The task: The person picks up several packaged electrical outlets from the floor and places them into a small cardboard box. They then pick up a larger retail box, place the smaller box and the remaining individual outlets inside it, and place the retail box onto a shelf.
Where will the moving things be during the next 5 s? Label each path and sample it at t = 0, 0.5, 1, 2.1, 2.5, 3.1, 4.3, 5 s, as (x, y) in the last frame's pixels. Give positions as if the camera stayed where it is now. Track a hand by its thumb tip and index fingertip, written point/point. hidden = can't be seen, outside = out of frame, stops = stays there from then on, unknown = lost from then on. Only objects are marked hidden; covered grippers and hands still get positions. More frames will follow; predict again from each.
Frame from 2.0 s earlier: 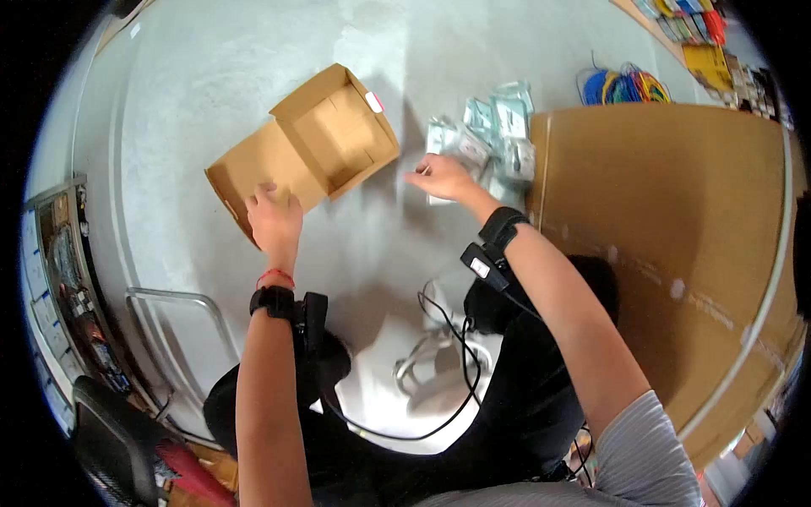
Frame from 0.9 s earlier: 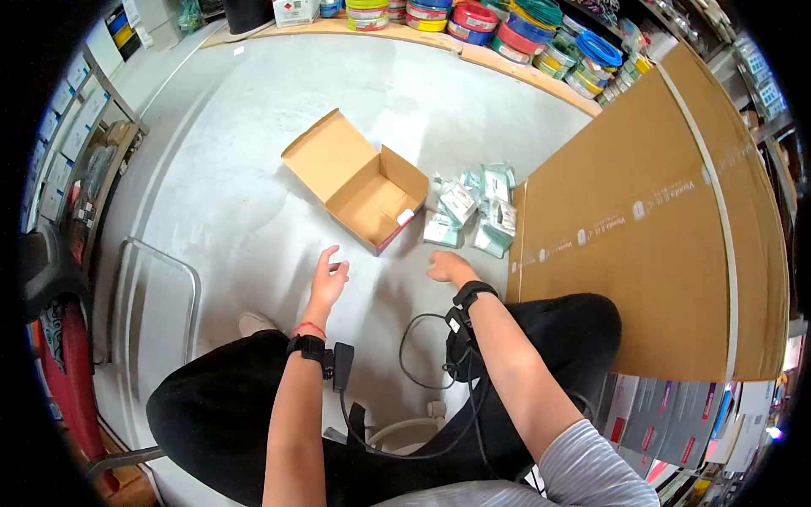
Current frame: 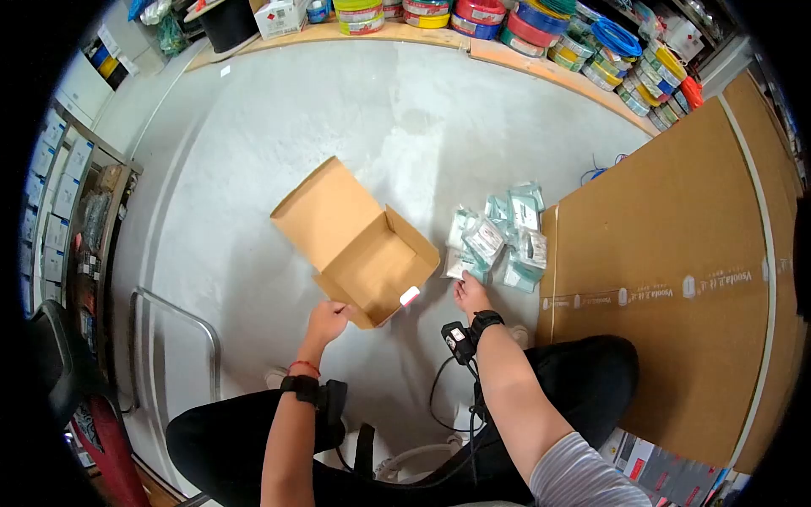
small cardboard box with hinged lid: (359, 248) (347, 265) (365, 316) (375, 328) (367, 329) stops
outlet in teal plastic bag: (464, 265) (451, 262) (360, 343) (344, 350) (338, 351) stops
outlet in teal plastic bag: (517, 273) (517, 273) (517, 273) (517, 273) (517, 273) (517, 273) (498, 279) (379, 346)
left hand: (350, 308)/(346, 314) (334, 328)/(331, 326) (333, 370)/(323, 366) (346, 375)/(336, 372) (349, 357)/(332, 360) (337, 361)/(325, 358) stops
right hand: (463, 269)/(460, 274) (452, 283)/(446, 280) (376, 334)/(373, 327) (345, 370)/(352, 360) (361, 371)/(360, 360) (463, 274)/(470, 264) (492, 273)/(496, 268) (378, 342)/(381, 343)

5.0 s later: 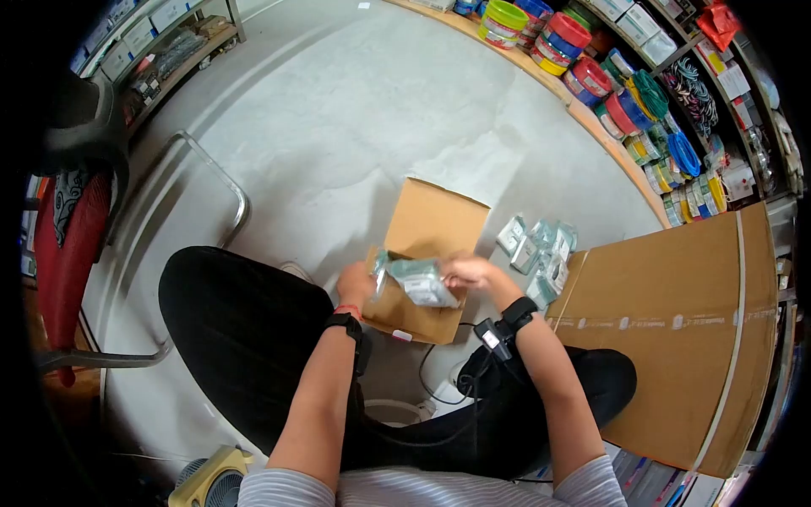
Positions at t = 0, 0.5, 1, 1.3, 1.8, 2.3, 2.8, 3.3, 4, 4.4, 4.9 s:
outlet in teal plastic bag: (422, 283) (397, 280) (399, 274) (400, 273) (400, 275) (398, 276) (407, 279) (395, 277) stops
left hand: (374, 278)/(366, 273) (375, 277)/(366, 274) (384, 279)/(373, 274) (379, 281)/(369, 274) (379, 281)/(370, 275) (380, 281)/(373, 274) (379, 280)/(370, 274) (396, 281)/(376, 274) (382, 282)/(370, 270) stops
right hand: (439, 270)/(440, 272) (399, 301)/(393, 288) (387, 306)/(388, 295) (383, 295)/(385, 284) (396, 278)/(392, 272) (393, 278)/(391, 271) (410, 284)/(428, 275) (396, 285)/(400, 278) (548, 249)/(552, 236) (526, 233)/(526, 228) (526, 235)/(524, 231)

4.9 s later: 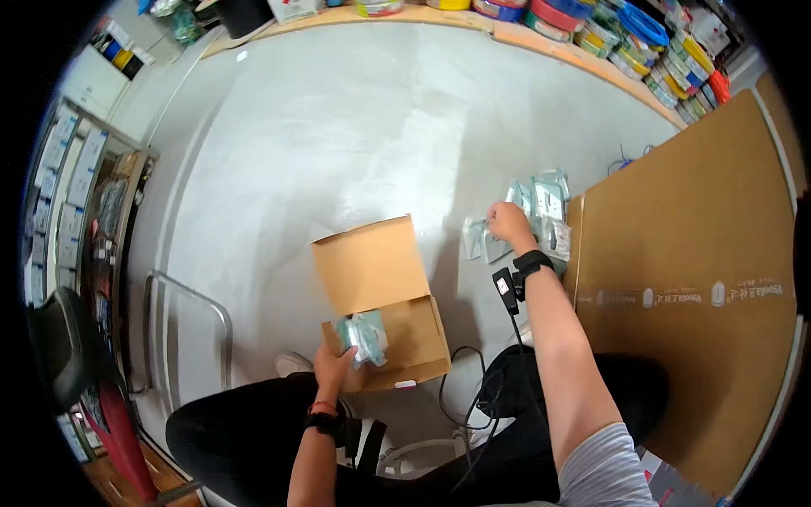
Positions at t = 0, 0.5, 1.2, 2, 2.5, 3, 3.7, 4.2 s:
outlet in teal plastic bag: (369, 337) (362, 343) (354, 345) (358, 342) (360, 341) (365, 336) (369, 334) (363, 343)
outlet in teal plastic bag: (474, 237) (397, 316) (366, 344) (379, 334) stops
outlet in teal plastic bag: (495, 245) (421, 312) (382, 339) (393, 328) stops
outlet in teal plastic bag: (555, 238) (555, 238) (555, 238) (555, 238) (555, 238) (555, 238) (554, 239) (495, 224)
outlet in teal plastic bag: (545, 265) (545, 265) (545, 265) (545, 265) (545, 265) (545, 265) (541, 259) (498, 250)
left hand: (355, 349)/(343, 343) (352, 351)/(342, 345) (351, 354)/(341, 348) (353, 352)/(343, 341) (353, 354)/(343, 341) (353, 352)/(341, 341) (355, 354)/(342, 345) (333, 340)/(311, 325)
right hand: (494, 221)/(491, 217) (422, 290)/(419, 285) (391, 345)/(383, 340) (373, 351)/(395, 327) (378, 353)/(395, 325) (531, 248)/(531, 257) (532, 258)/(539, 264) (501, 251)/(508, 247)

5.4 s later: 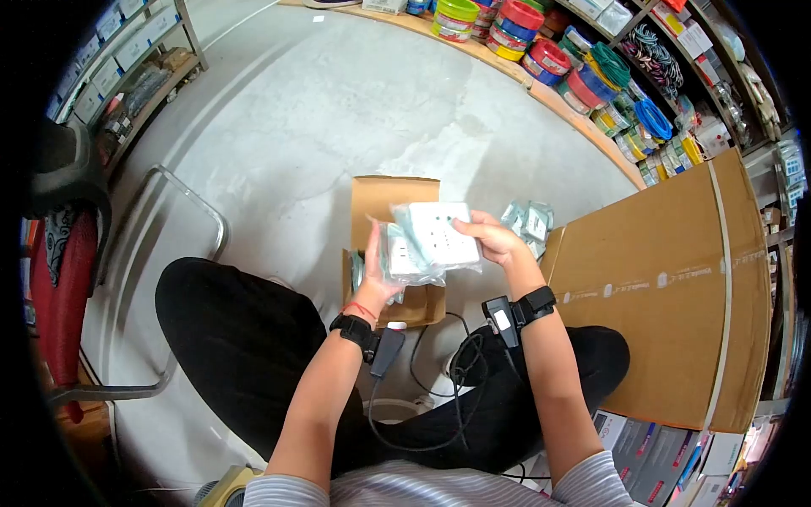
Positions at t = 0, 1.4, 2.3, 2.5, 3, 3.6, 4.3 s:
outlet in teal plastic bag: (404, 255) (389, 268) (400, 269) (403, 271) (369, 247) (381, 257) (405, 298)
outlet in teal plastic bag: (442, 234) (420, 277) (465, 240) (488, 225) (491, 218) (472, 249) (462, 250)
left hand: (373, 219)/(416, 219) (375, 224)/(423, 240) (371, 223)/(419, 236) (375, 222)/(421, 233) (356, 232)/(368, 231) (360, 237)/(364, 242) (397, 282)/(389, 276)
right hand: (454, 221)/(442, 219) (432, 264)/(432, 244) (486, 227)/(480, 224) (504, 216)/(498, 210) (520, 216)/(509, 209) (500, 259)/(490, 252) (485, 260)/(476, 251)

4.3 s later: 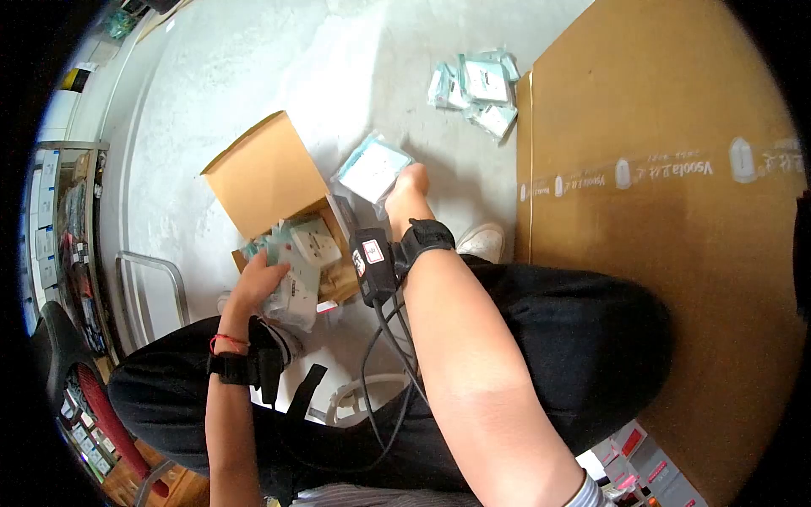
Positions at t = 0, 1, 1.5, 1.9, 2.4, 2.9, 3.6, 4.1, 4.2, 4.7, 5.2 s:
outlet in teal plastic bag: (316, 241) (316, 241) (316, 241) (304, 232) (306, 239) (321, 234) (329, 223) (321, 221) (315, 219) (313, 240) (313, 229)
outlet in teal plastic bag: (291, 289) (257, 333) (282, 334) (288, 332) (287, 332) (303, 333) (300, 319) (279, 303) (278, 305) (260, 307) (270, 281)
outlet in teal plastic bag: (374, 170) (311, 257) (354, 262) (334, 298) (335, 288) (352, 274) (353, 269) (344, 252) (340, 254) (343, 270) (343, 248)
left hand: (283, 268)/(282, 259) (253, 308)/(249, 278) (277, 304)/(271, 264) (280, 302)/(271, 270) (280, 300)/(270, 267) (298, 301)/(296, 266) (288, 287)/(291, 272) (262, 277)/(266, 258) (260, 278)/(265, 260) (253, 293)/(238, 260) (256, 266)/(241, 247)
right hand: (409, 169)/(397, 161) (268, 246)/(272, 248) (322, 240)/(329, 236) (298, 270)/(287, 258) (314, 257)/(306, 246) (328, 254)/(331, 241) (325, 239)/(330, 233) (320, 233)/(327, 226) (314, 238)/(320, 232) (305, 268)/(289, 228) (304, 228)/(309, 211)

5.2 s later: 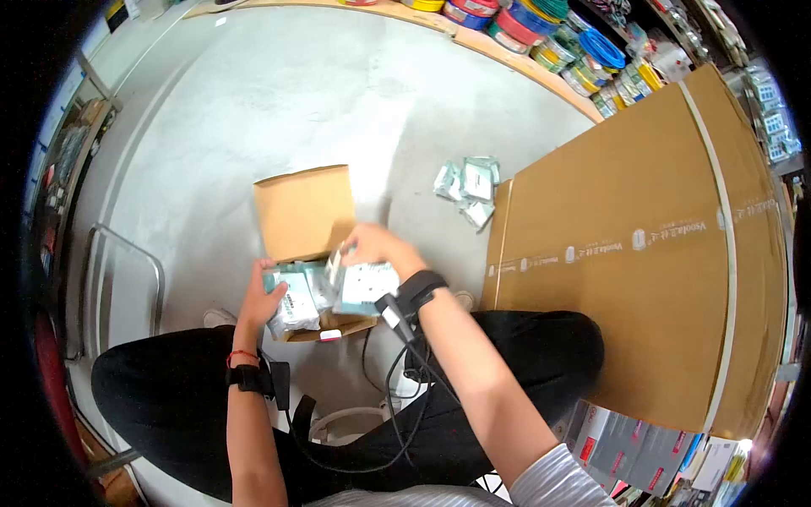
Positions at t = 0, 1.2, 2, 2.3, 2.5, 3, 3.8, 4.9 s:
outlet in teal plastic bag: (336, 267) hidden (438, 265) stops
outlet in teal plastic bag: (293, 302) (331, 268) (316, 281) (316, 283) (316, 280) (307, 281) (291, 283) hidden
outlet in teal plastic bag: (366, 286) (420, 236) stops
outlet in teal plastic bag: (447, 180) (453, 176) (375, 229) (381, 242) stops
outlet in teal plastic bag: (476, 179) (476, 179) (476, 179) (476, 179) (472, 173) (396, 166) (329, 266) (330, 281)
left hand: (283, 285)/(272, 264) (329, 273)/(324, 251) (321, 292)/(306, 267) (314, 290)/(303, 277) (317, 287)/(303, 287) (308, 283)/(298, 284) (322, 283)/(317, 286) unknown
right hand: (345, 262)/(346, 250) (430, 194)/(442, 188) (380, 202)/(381, 201) (411, 185)/(421, 175) (441, 196)/(450, 186) (417, 156)/(422, 146) (342, 258)/(341, 242) unknown

